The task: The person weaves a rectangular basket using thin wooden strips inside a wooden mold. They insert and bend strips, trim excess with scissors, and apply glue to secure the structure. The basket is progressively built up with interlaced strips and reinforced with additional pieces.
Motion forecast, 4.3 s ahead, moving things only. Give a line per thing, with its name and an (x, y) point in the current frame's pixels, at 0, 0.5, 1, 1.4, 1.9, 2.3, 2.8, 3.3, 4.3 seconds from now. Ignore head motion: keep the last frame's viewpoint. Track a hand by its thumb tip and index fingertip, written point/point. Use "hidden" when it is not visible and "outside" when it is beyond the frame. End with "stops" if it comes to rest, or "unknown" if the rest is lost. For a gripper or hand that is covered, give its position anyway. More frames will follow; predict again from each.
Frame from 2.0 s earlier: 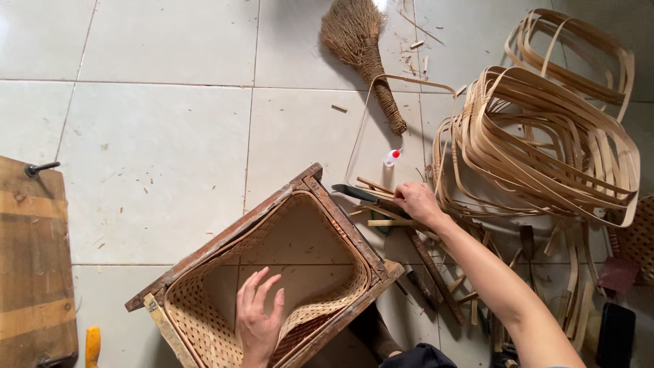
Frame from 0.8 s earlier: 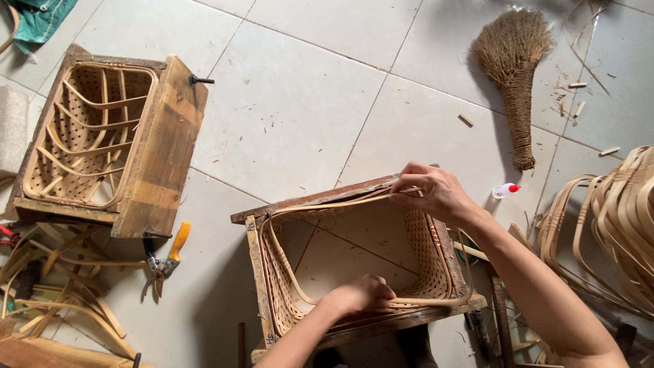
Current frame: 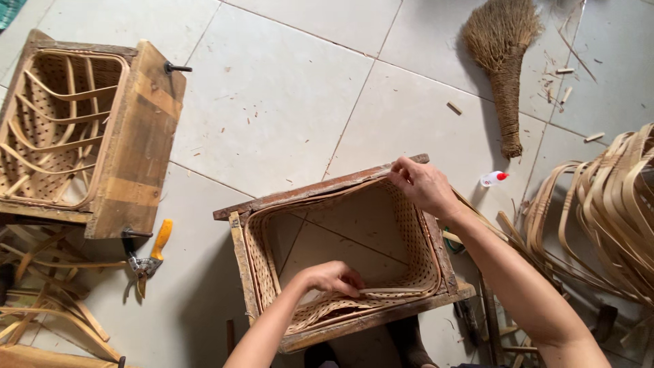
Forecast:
rectangular bamboo strip hoop: (353, 245) (339, 241) (338, 235) (338, 238) (332, 235) (339, 237) (337, 234) (339, 231) (346, 227)
left hand: (358, 297)/(364, 288) (352, 281)/(355, 275) (309, 215)/(306, 204) (315, 216)/(312, 213) (311, 189)/(312, 205) (295, 288)/(290, 283) (297, 282)/(293, 280) (304, 273)/(302, 281) (332, 287)/(335, 279)
right hand: (390, 176)/(397, 173) (401, 190)/(390, 182) (410, 218)/(388, 201) (404, 224)/(381, 205) (381, 243)/(382, 238) (347, 276)/(349, 275) (355, 249)/(341, 243) (352, 275)/(344, 275) (372, 287)/(364, 274)

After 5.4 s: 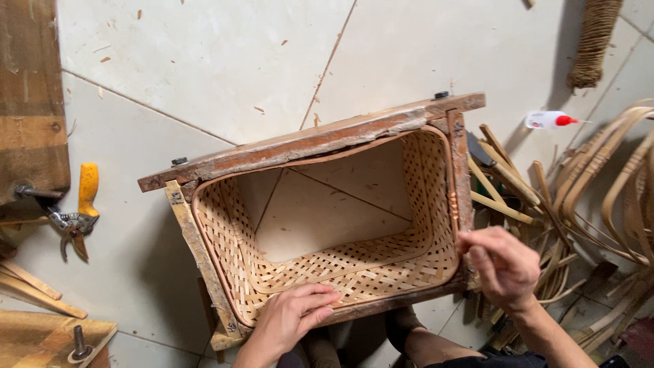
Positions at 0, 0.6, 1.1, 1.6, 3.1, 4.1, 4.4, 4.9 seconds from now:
green-handled scissors: (458, 202) (458, 202) (458, 202) (458, 202) (481, 213) (424, 278) (423, 275) (417, 274)
left hand: (329, 313)/(337, 298) (341, 347)/(348, 330) (356, 316)/(363, 302) (362, 311)/(368, 300) (377, 294)/(379, 285) (360, 297)/(360, 283) (351, 297)/(350, 286) (351, 297)/(352, 287)
right hand: (474, 245)/(465, 235) (506, 295)/(497, 282) (472, 264)/(472, 255) (474, 231)/(500, 212) (483, 233)/(484, 218) (427, 305)/(437, 280) (427, 303)/(435, 277) (424, 301)/(431, 277)

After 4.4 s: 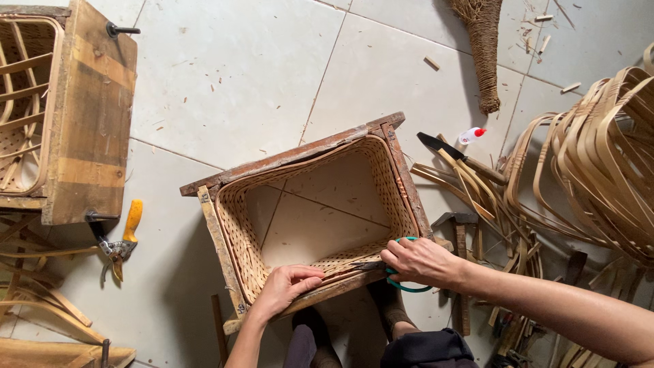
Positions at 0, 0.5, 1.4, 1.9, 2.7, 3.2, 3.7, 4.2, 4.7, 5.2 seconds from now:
green-handled scissors: (392, 267) (386, 266) (379, 266) (378, 266) (372, 264) (363, 265) (360, 267) (356, 267) stops
left hand: (319, 284)/(320, 278) (318, 281)/(320, 276) (317, 280)/(320, 275) (318, 279)/(320, 274) (318, 277)/(320, 275) (319, 275)/(320, 272) (299, 290)/(302, 279) (298, 285)/(298, 274) (296, 280)/(296, 272) (294, 278)/(292, 274)
right hand: (392, 282)/(394, 254) (388, 280)/(389, 254) (381, 283)/(379, 252) (377, 284)/(378, 251) (373, 284)/(375, 251) (366, 281)/(364, 248) (362, 282)/(358, 251) (353, 284)/(354, 252) (354, 280)/(351, 250) (351, 280)/(350, 249)

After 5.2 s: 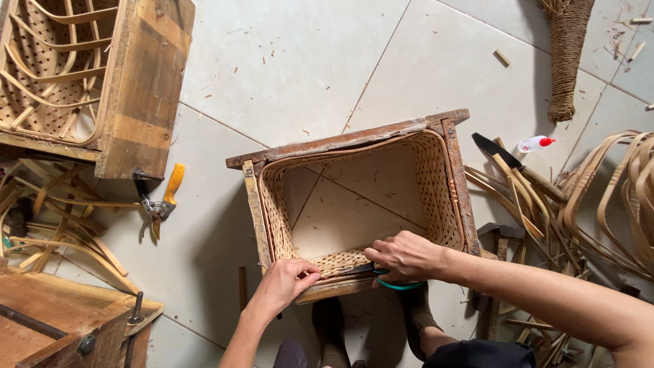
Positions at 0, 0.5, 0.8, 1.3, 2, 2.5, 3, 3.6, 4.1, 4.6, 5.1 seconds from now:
green-handled scissors: (380, 271) (370, 273) (365, 274) (372, 268) (363, 273) (359, 273) (357, 271) (349, 272) (357, 254) (498, 278) (460, 294)
left hand: (317, 276)/(316, 271) (316, 275)/(314, 271) (317, 275)/(315, 271) (315, 272)/(313, 268) (315, 270)/(313, 266) (313, 264)/(314, 259) (309, 257)/(311, 252) (288, 243)/(291, 235) (294, 254)/(294, 243) (357, 283)/(354, 263) (358, 151)/(357, 144)
right hand: (377, 288)/(380, 255) (367, 287)/(372, 256) (359, 289)/(369, 257) (370, 283)/(371, 250) (361, 286)/(365, 254) (355, 289)/(361, 255) (353, 289)/(357, 254) (343, 290)/(349, 256) (355, 255)/(360, 237) (493, 270)/(503, 266) (493, 255)/(494, 265)

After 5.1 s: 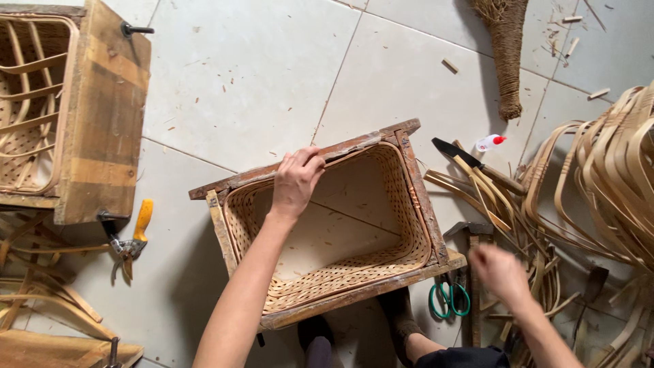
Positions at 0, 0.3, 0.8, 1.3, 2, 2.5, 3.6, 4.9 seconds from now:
rectangular bamboo strip hoop: hidden hidden hidden hidden hidden hidden outside (349, 225)
left hand: (324, 168)/(323, 160) (319, 171)/(319, 165) (316, 166)/(319, 162) (312, 170)/(319, 153) (325, 218)/(328, 196) (336, 299)/(335, 291) (332, 316)/(333, 296) (287, 312)/(284, 302)
right hand: (471, 254)/(473, 264) (361, 179)/(347, 167) (337, 165)/(334, 157) (339, 161)/(335, 153) (345, 208)/(337, 188) (351, 300)/(350, 292) outside (350, 308)/(322, 297)

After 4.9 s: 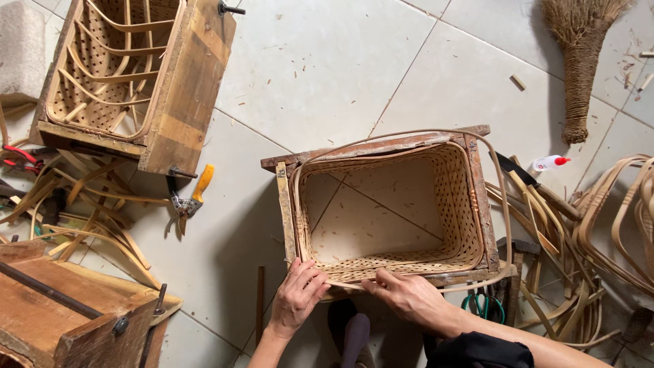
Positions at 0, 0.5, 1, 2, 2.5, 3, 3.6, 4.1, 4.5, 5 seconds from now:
rectangular bamboo strip hoop: (401, 212) (388, 199) (384, 198) (376, 210) (370, 204) (374, 212) (374, 219) (367, 240) (364, 249) (370, 242)
left hand: (327, 285)/(325, 276) (330, 306)/(321, 274) (321, 303)/(320, 275) (322, 308)/(313, 285) (328, 304)/(315, 283) (326, 305)/(314, 284) (325, 311)/(315, 288) (322, 320)/(312, 300) (329, 322)/(319, 302) (335, 327)/(322, 306)
right hand: (390, 293)/(364, 277) (378, 277)/(361, 270) (375, 279)/(359, 271) (463, 169)/(477, 172) (464, 150)/(461, 157) (462, 191)/(472, 177) (478, 290)/(464, 269) (462, 300)/(453, 283) (452, 302)/(461, 297) (451, 309)/(460, 294)

